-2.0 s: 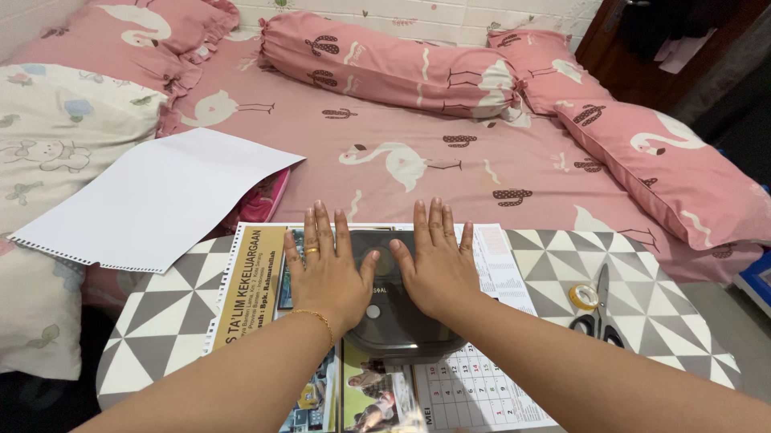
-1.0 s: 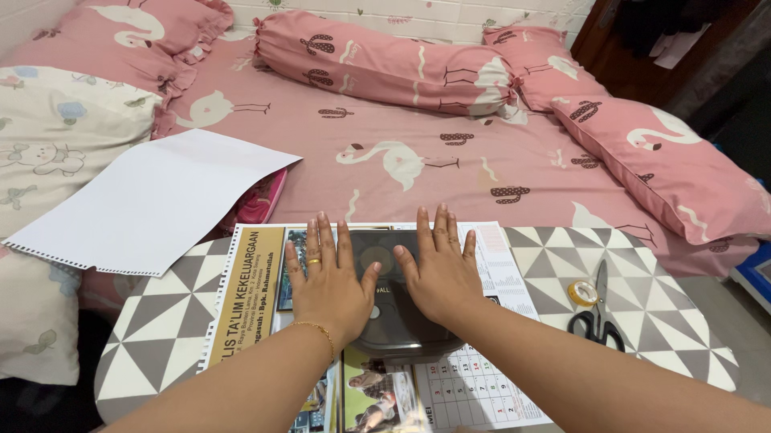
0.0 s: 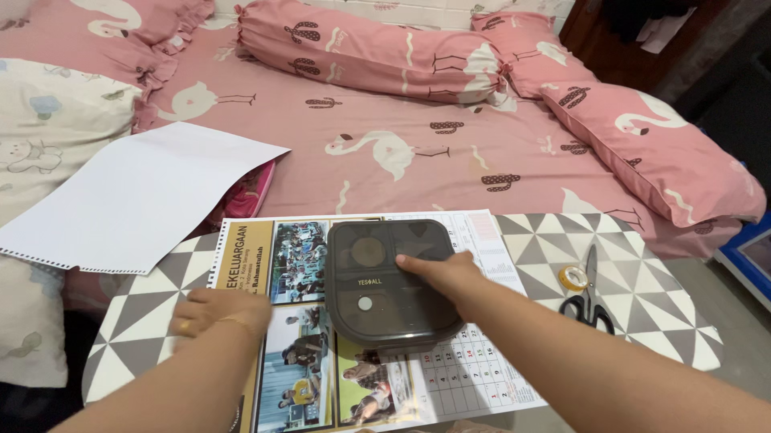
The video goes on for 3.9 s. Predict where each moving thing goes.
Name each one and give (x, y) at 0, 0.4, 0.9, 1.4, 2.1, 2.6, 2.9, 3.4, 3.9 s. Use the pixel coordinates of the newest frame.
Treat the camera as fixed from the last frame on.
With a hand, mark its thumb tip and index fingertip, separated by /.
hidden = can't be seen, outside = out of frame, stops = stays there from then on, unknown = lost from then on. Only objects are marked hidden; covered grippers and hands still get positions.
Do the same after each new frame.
dark grey lunch box: (393, 284) (401, 276) (492, 220) (620, 227) (434, 262) (414, 286) (395, 292) stops
calendar sheet with photos and a white back: (361, 327) (358, 320) (382, 119) (366, 277) (343, 268) (377, 324) (383, 320) stops
black-handled scissors: (589, 295) (589, 295) (589, 295) (589, 295) (589, 295) (589, 295) (589, 295) (567, 277) (559, 295)
small yellow tape roll: (573, 279) (573, 279) (573, 279) (573, 279) (573, 279) (573, 279) (573, 279) (555, 271) (552, 275)
left hand: (248, 296)/(178, 299) (252, 270)/(247, 263) (283, 108)/(277, 109) (252, 324)/(272, 315) (304, 316)/(290, 323) (250, 353)/(228, 347) (365, 299)/(321, 251) (427, 326)/(389, 263) (376, 296)/(352, 252)
right hand: (399, 260)/(450, 265) (422, 254)/(434, 273) (521, 216)/(503, 221) (657, 226)/(641, 232) (458, 238)/(457, 256) (440, 254)/(454, 274) (501, 267)/(530, 266) (547, 281)/(558, 260) (384, 310)/(376, 269)

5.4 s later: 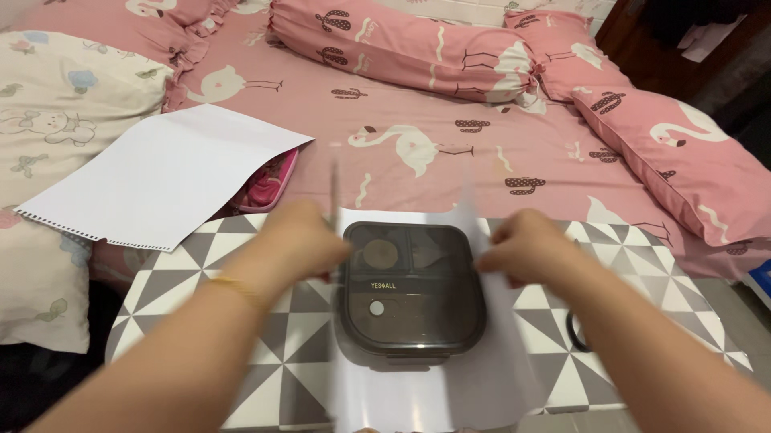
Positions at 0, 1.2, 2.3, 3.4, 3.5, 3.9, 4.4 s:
dark grey lunch box: (411, 289) (411, 289) (447, 260) (474, 252) (451, 270) (437, 272) (406, 289)
calendar sheet with photos and a white back: (416, 367) (395, 327) (377, 281) (367, 278) (359, 276) (354, 291) (358, 316)
left hand: (340, 250)/(326, 259) (289, 262)/(266, 223) (283, 219)/(282, 207) (228, 284)/(246, 268) (240, 283)/(250, 289) (257, 331)/(233, 295) (246, 352)/(216, 311)
right hand: (484, 265)/(495, 259) (504, 248)/(537, 238) (498, 253)/(479, 262) (520, 239)/(510, 249) (490, 254)/(480, 264) (479, 254)/(469, 264) (451, 278)/(437, 293)

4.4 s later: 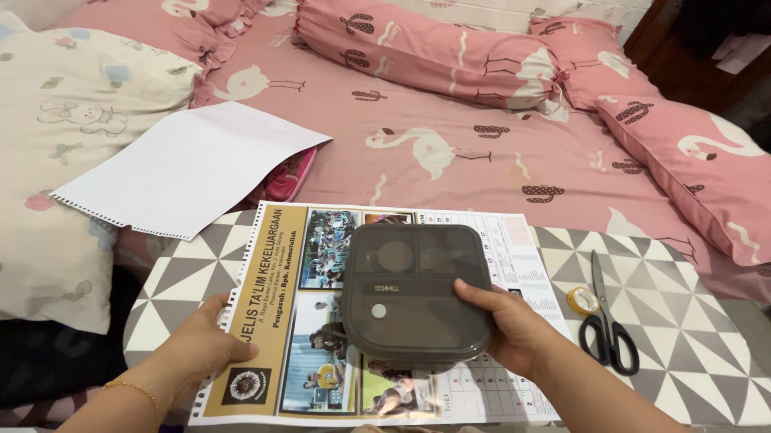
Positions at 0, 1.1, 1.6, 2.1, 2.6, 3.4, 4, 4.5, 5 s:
dark grey lunch box: (417, 290) (450, 295) stops
calendar sheet with photos and a white back: (367, 315) (417, 311) (416, 311) (420, 314) (412, 310) (406, 303) (413, 301) (411, 310) (412, 310)
black-handled scissors: (604, 315) (604, 315) (604, 315) (604, 315) (591, 306) (511, 425) outside outside outside
left hand: (257, 345)/(229, 304) (428, 306)/(419, 309) (404, 316)/(405, 272) (427, 322)/(420, 271) (403, 417)/(407, 271) (394, 399)/(410, 330) (393, 388)/(408, 330) stops
right hand: (462, 280)/(448, 295) (439, 264)/(440, 287) (427, 288)/(437, 297) (458, 275)/(467, 279) (588, 340)/(616, 356) outside outside outside outside

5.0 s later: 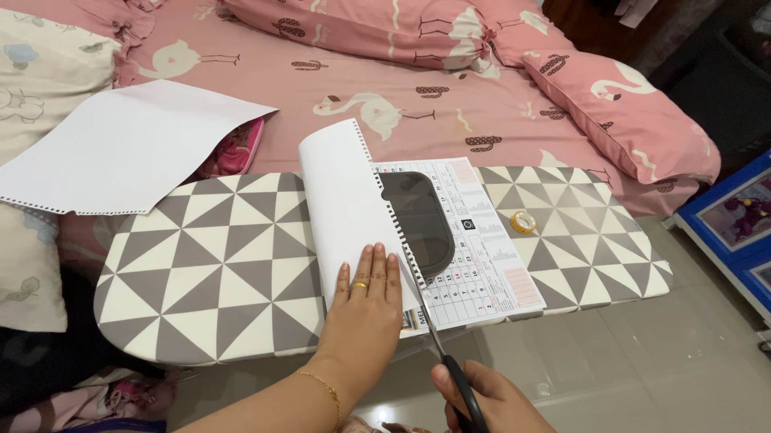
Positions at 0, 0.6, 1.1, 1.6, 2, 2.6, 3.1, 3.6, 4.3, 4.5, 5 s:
black-handled scissors: (440, 349) (438, 337) (433, 327) (433, 330) (427, 315) (422, 301) (419, 284) (415, 282) (420, 276) (420, 270) (415, 259)
left hand: (385, 307)/(389, 257) (384, 300)/(389, 253) (384, 303)/(391, 255) (384, 306)/(392, 257) (384, 305)/(394, 259) (386, 315)/(398, 267) (391, 320)/(404, 275) (392, 322)/(404, 277) (392, 324)/(405, 283) (392, 324)/(406, 283) (394, 322)/(411, 277)
right hand: (435, 364)/(449, 401) (433, 351)/(448, 386) (427, 336)/(438, 372) (424, 339)/(436, 373) (420, 321)/(434, 361) (414, 308)/(427, 348) (418, 282)/(421, 334) (408, 285)/(415, 331) (412, 274)/(420, 320) (411, 270)/(418, 313) (405, 257)/(412, 303)

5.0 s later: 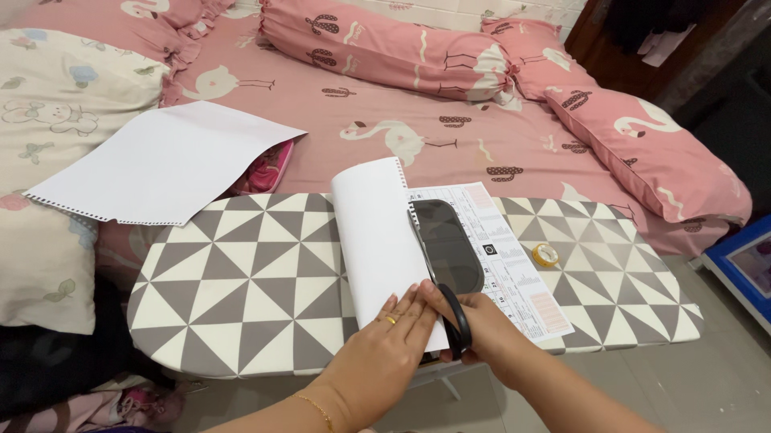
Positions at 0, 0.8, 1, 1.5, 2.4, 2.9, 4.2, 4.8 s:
calendar sheet with photos and a white back: (412, 265) (404, 265) (403, 265) (404, 264) (403, 270) (408, 275) (404, 267) (398, 276)
black-handled scissors: (436, 284) (428, 265) (427, 255) (427, 245) (412, 228) (415, 232) (394, 189) (395, 183)
left hand: (412, 345)/(430, 301) (413, 341)/(429, 298) (414, 344)/(430, 299) (431, 348)/(427, 283) (400, 253)/(376, 218) (363, 187)/(332, 167) (349, 163)/(350, 176) (354, 168)/(350, 167)
right hand: (425, 281)/(429, 327) (415, 264)/(428, 303) (416, 254)/(436, 297) (412, 247)/(425, 285) (399, 223)/(425, 268) (400, 231)/(417, 271) (378, 189)/(395, 229) (384, 181)/(404, 219)

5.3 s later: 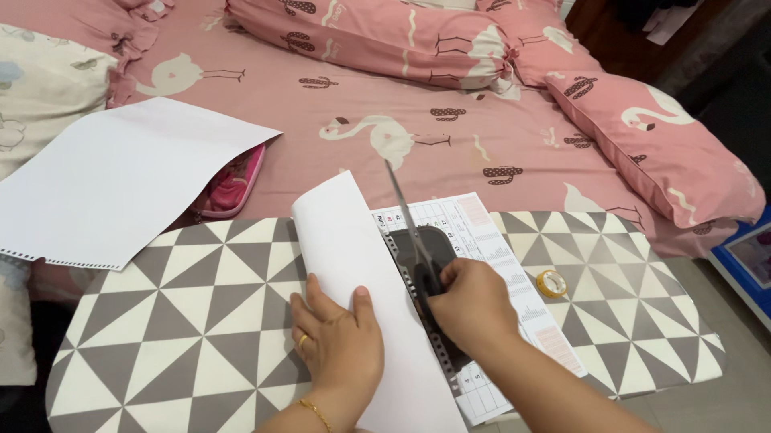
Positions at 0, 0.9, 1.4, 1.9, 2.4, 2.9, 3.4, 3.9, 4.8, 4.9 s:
dark grey lunch box: (430, 283) (430, 283) (430, 283) (430, 283) (430, 283) (430, 283) (430, 283) (430, 283) (397, 301) (388, 302)
calendar sheet with photos and a white back: (392, 307) (396, 312) (397, 314) (409, 318) (409, 308) (408, 301) (414, 295) (412, 302) (386, 327) (385, 331)
black-handled scissors: (417, 243) (518, 288) (522, 289) (522, 289) (522, 289) (522, 289) (522, 289) (538, 264) (582, 306) (582, 306)
thin perforated paper strip: (424, 319) (424, 319) (437, 326) (549, 301) (655, 322) (681, 203) (654, 270) stops
left hand: (361, 293)/(306, 280) (366, 289)/(312, 280) (365, 295)/(316, 284) (427, 311)/(387, 266) (459, 331)/(391, 272) (464, 327)/(402, 270) (492, 342)/(420, 268) (483, 362)/(434, 271) (395, 387)/(347, 264) (369, 355)/(318, 253)
right hand: (425, 307)/(443, 301) (516, 312)/(541, 318) (401, 280)/(416, 276) (548, 246)/(543, 246) (626, 289)/(620, 296) (664, 219)/(665, 216) (542, 263)/(548, 246) (540, 294)/(535, 273) (436, 295)/(433, 290) (437, 295)/(432, 288)

